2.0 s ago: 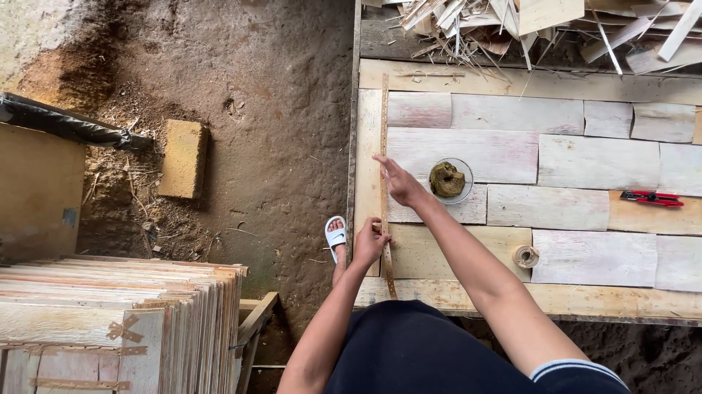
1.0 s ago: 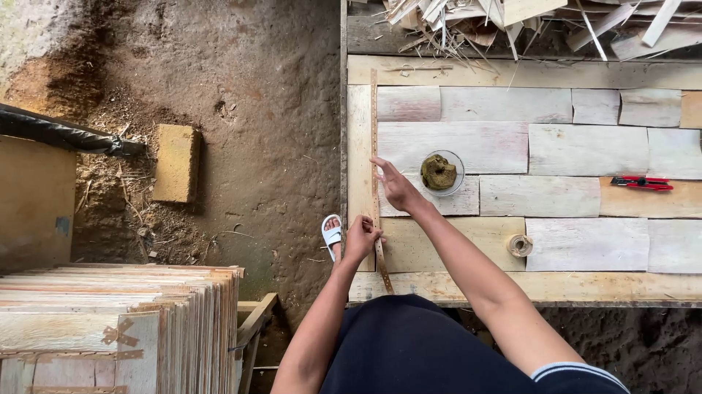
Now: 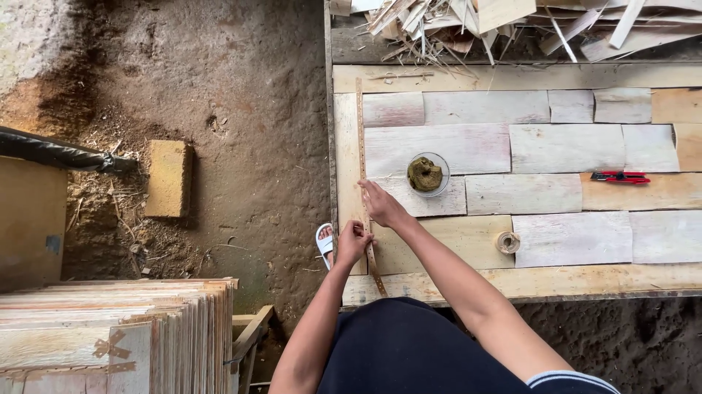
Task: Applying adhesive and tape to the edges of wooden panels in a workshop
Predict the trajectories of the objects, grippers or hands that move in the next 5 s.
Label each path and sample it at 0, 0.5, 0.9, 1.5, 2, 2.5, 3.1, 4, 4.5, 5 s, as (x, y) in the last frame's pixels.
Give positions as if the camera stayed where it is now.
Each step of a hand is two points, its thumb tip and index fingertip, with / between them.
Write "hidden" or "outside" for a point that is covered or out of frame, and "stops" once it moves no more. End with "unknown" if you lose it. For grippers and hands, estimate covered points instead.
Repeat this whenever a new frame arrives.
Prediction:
long brown perforated tape strip: (363, 188) (362, 192) (366, 199) stops
left hand: (373, 236)/(363, 227) (370, 237)/(360, 226) (373, 245)/(361, 234) (371, 250)/(358, 238) (370, 257)/(358, 241) (367, 261)/(359, 246) (366, 264)/(356, 248) (369, 269)/(356, 253) stops
right hand: (365, 197)/(355, 184) (418, 185)/(420, 175) (423, 177)/(422, 182) (402, 182)/(400, 181) (365, 203)/(368, 202) (357, 206)/(366, 204) (361, 210)/(367, 212) (383, 216)/(374, 198) (371, 216)/(345, 202) (373, 206)/(356, 191)

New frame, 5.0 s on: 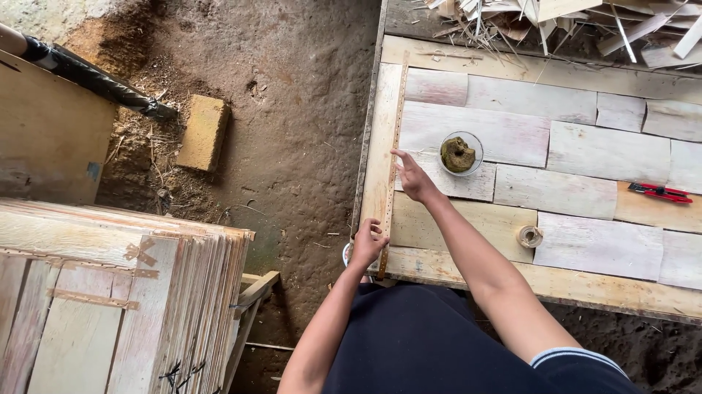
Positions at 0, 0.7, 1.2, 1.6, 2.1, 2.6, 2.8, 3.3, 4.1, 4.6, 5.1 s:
right hand: (402, 171)/(388, 152) (394, 174)/(381, 161) (394, 198)/(382, 184) (457, 159)/(456, 151) (446, 157)/(447, 149) (448, 152)/(450, 155) (450, 152)/(448, 149) (401, 187)/(393, 187) (384, 205)/(387, 209) (426, 183)/(423, 185) (448, 163)/(445, 145)

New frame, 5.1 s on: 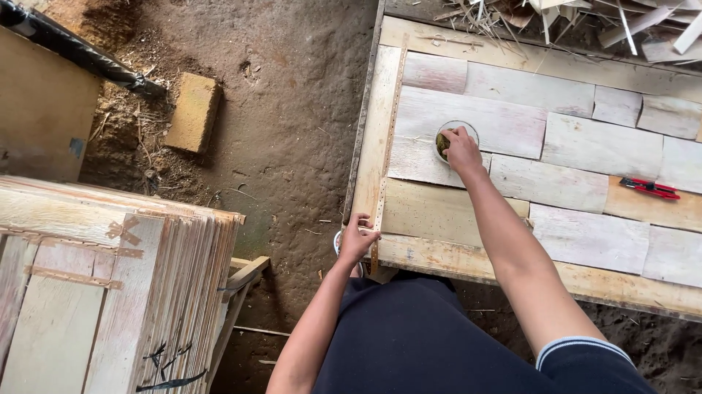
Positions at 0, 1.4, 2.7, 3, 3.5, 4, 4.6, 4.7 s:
left hand: (379, 234)/(368, 216) (378, 238)/(369, 216) (377, 246)/(370, 227) stops
right hand: (445, 153)/(442, 134) (373, 197)/(381, 202) (387, 195)/(378, 179) (392, 203)/(377, 183) (391, 199)/(374, 175) (391, 203)/(378, 181) (387, 208)/(376, 187) (386, 212)/(375, 195)

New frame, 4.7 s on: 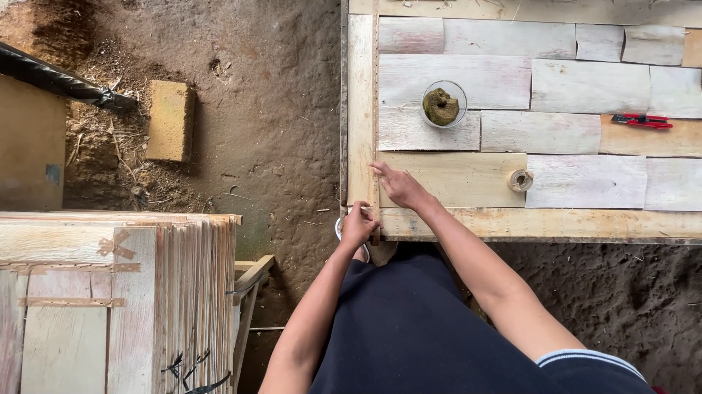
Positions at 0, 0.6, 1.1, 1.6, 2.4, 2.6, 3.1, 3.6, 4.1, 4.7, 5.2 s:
left hand: (378, 222)/(369, 207) (378, 222)/(369, 207) (380, 219)/(369, 206) (378, 203)/(372, 207) (379, 206)/(371, 206) (382, 214)/(372, 208) (379, 221)/(371, 218) (371, 174)/(367, 176) (372, 177)/(370, 179) (370, 200)/(368, 199) (375, 209)/(367, 204)
right hand: (384, 182)/(370, 167) (384, 177)/(376, 164) (437, 118)/(434, 95) (425, 113)/(426, 103) (429, 110)/(425, 106) (415, 120)/(416, 118) (380, 163)/(375, 161) (381, 168)/(377, 165) (385, 168)/(381, 166) (373, 172)/(370, 171) (376, 175)/(373, 178)

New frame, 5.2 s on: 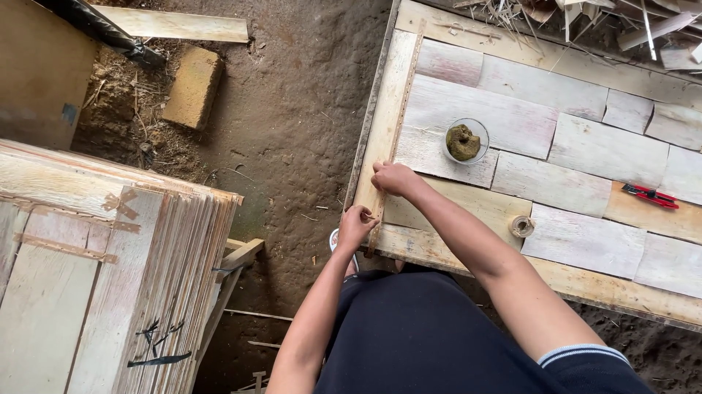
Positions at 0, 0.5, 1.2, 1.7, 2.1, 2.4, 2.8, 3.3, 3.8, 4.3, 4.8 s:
left hand: (378, 223)/(370, 216) (379, 222)/(373, 217) (382, 223)/(376, 221) (380, 226)/(373, 225) (384, 231)/(377, 228) (380, 236)/(375, 230) (377, 244)/(372, 234) (375, 251)/(369, 240) (374, 258)/(370, 245) (370, 259)/(366, 250) (364, 237)/(351, 240)
right hand: (385, 189)/(382, 191) (381, 190)/(381, 191) (381, 202)/(380, 200) (456, 142)/(459, 133) (454, 144)/(453, 141) (457, 145)/(457, 139) (406, 189)/(403, 197) (378, 213)/(379, 214) (381, 210)/(382, 207) (394, 208)/(395, 205) (395, 200)/(386, 186)

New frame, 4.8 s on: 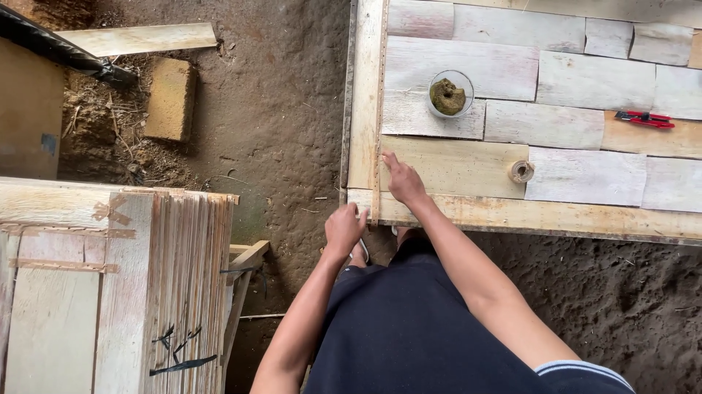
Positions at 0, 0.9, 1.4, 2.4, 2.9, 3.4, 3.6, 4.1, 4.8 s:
left hand: (368, 213)/(356, 218) (367, 171)/(380, 151) (360, 193)/(380, 174) (360, 207)/(379, 191) (352, 210)/(374, 187) (356, 213)/(377, 201) (355, 209)/(373, 206) (354, 203)/(373, 206) (356, 202)/(369, 209)
right hand: (392, 169)/(380, 156) (398, 171)/(388, 149) (398, 173)/(389, 151) (397, 176)/(389, 155) (397, 175)/(390, 155) (389, 181)/(387, 177) (377, 208)/(377, 208) stops

